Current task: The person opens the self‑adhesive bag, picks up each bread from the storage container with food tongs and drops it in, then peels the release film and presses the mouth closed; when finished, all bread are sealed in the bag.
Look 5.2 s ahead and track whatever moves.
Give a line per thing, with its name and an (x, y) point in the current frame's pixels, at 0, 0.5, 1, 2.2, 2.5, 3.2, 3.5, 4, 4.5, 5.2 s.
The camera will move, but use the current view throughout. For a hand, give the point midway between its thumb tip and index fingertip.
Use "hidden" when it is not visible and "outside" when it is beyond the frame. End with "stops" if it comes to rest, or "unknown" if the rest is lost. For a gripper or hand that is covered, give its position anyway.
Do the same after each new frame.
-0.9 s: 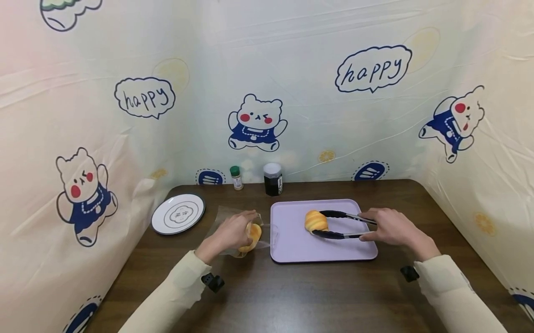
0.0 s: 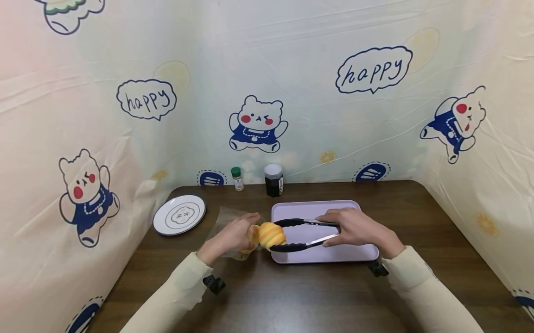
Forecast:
black-tipped metal food tongs: (313, 233) (307, 233) (308, 230) (297, 234) (296, 234) (300, 230) stops
striped golden croissant: (271, 236) (267, 236) (269, 232) (264, 227) (263, 227) (262, 232) (263, 228) (263, 224) stops
right hand: (312, 235) (305, 233) (305, 232) (295, 237) (292, 238) (299, 230) (297, 229) (293, 233) (289, 233) (293, 231)

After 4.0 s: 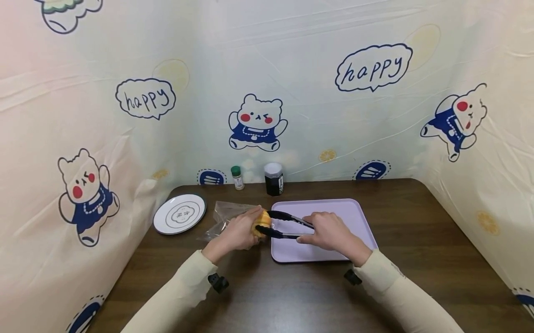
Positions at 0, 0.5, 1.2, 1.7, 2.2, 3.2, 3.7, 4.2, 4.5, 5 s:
black-tipped metal food tongs: (297, 229) (294, 229) (296, 228) (298, 228) (296, 227) (289, 229) (290, 229) (297, 224) (312, 217) (347, 203)
left hand: (253, 224) (253, 223) (253, 222) (252, 224) (254, 222) (254, 223) (251, 221) (247, 217) stops
right hand: (293, 232) (289, 232) (293, 230) (296, 228) (293, 229) (286, 232) (288, 230) (297, 225) (311, 219) (346, 207)

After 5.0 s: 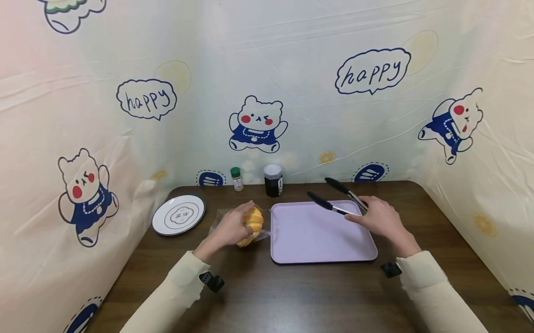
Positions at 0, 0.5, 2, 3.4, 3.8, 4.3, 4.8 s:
black-tipped metal food tongs: (347, 204) (380, 206) (386, 219) (393, 226) stops
striped golden croissant: (254, 219) (251, 220) (257, 201) (275, 201) stops
flat round golden bread: (245, 239) (244, 238) (254, 223) (271, 227) stops
clear self-adhesive plastic bag: (240, 227) (241, 226) (257, 208) (275, 210) stops
left hand: (246, 217) (243, 217) (245, 195) (265, 197) stops
right hand: (345, 208) (377, 211) (365, 207) (267, 223) (266, 223) (267, 223) (265, 219)

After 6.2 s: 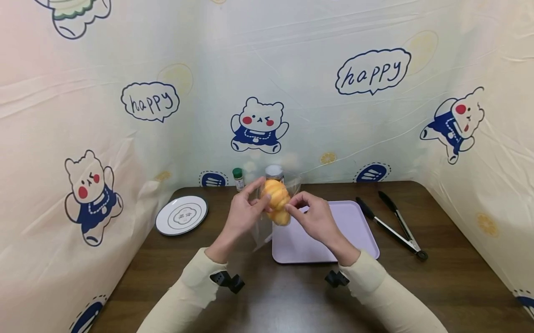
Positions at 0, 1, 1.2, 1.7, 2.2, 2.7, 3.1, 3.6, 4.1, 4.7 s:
striped golden croissant: (276, 195) (284, 202) (284, 201) (289, 200) (292, 200) (292, 200) (295, 201) (295, 202) (292, 196) (289, 198)
flat round golden bread: (279, 216) (297, 217) (298, 215) (298, 216) (299, 216) hidden hidden hidden hidden hidden
clear self-adhesive plastic bag: (273, 213) (294, 221) (294, 220) (294, 216) (296, 214) (296, 213) (296, 213) (296, 213) (293, 208) (289, 208)
left hand: (260, 186) (248, 193) (257, 198) (262, 197) (265, 196) (267, 194) (267, 197) (266, 198) (258, 189) (255, 186)
right hand: (280, 207) (298, 192) (301, 190) (305, 188) (307, 186) stops

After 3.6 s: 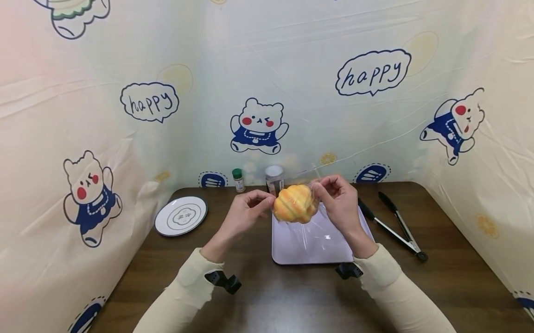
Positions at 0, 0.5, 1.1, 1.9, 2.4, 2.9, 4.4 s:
striped golden croissant: (295, 203) (292, 197) (289, 199) (288, 201) (284, 201) (289, 209) (284, 217)
flat round golden bread: hidden hidden hidden (285, 219) (278, 217) (287, 228) (282, 231)
clear self-adhesive plastic bag: (296, 214) (293, 209) (289, 209) (283, 213) (277, 214) (285, 233) (282, 226)
left hand: (266, 199) (258, 190) (254, 187) (255, 185) (256, 187) (259, 193) (263, 191)
right hand: (311, 185) (311, 185) (309, 188) (303, 183) (288, 191) (291, 196) (290, 207)

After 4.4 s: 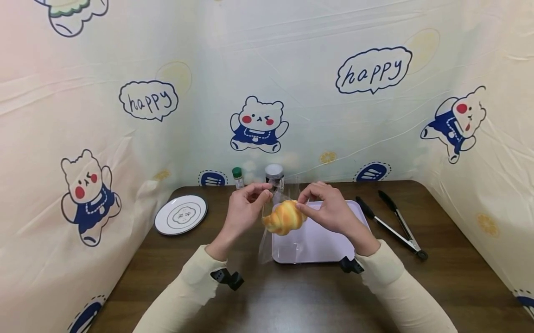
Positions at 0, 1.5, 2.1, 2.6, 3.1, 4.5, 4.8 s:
striped golden croissant: (285, 216) (287, 225) (289, 225) (289, 226) (282, 222) (251, 209) (260, 209)
flat round golden bread: (282, 230) (268, 237) (270, 236) (270, 234) (264, 219) (235, 219) (242, 216)
clear self-adhesive plastic bag: (282, 225) (272, 236) (272, 236) (273, 234) (274, 221) (243, 217) (252, 218)
thin translucent release film strip: hidden hidden hidden (289, 195) (306, 178) (374, 188) (391, 208)
left hand: (262, 190) (274, 199) (275, 198) (273, 195) (261, 191) (237, 184) (232, 182)
right hand: (290, 206) (275, 196) (282, 193) (288, 187) (322, 170) (392, 163) (395, 175)

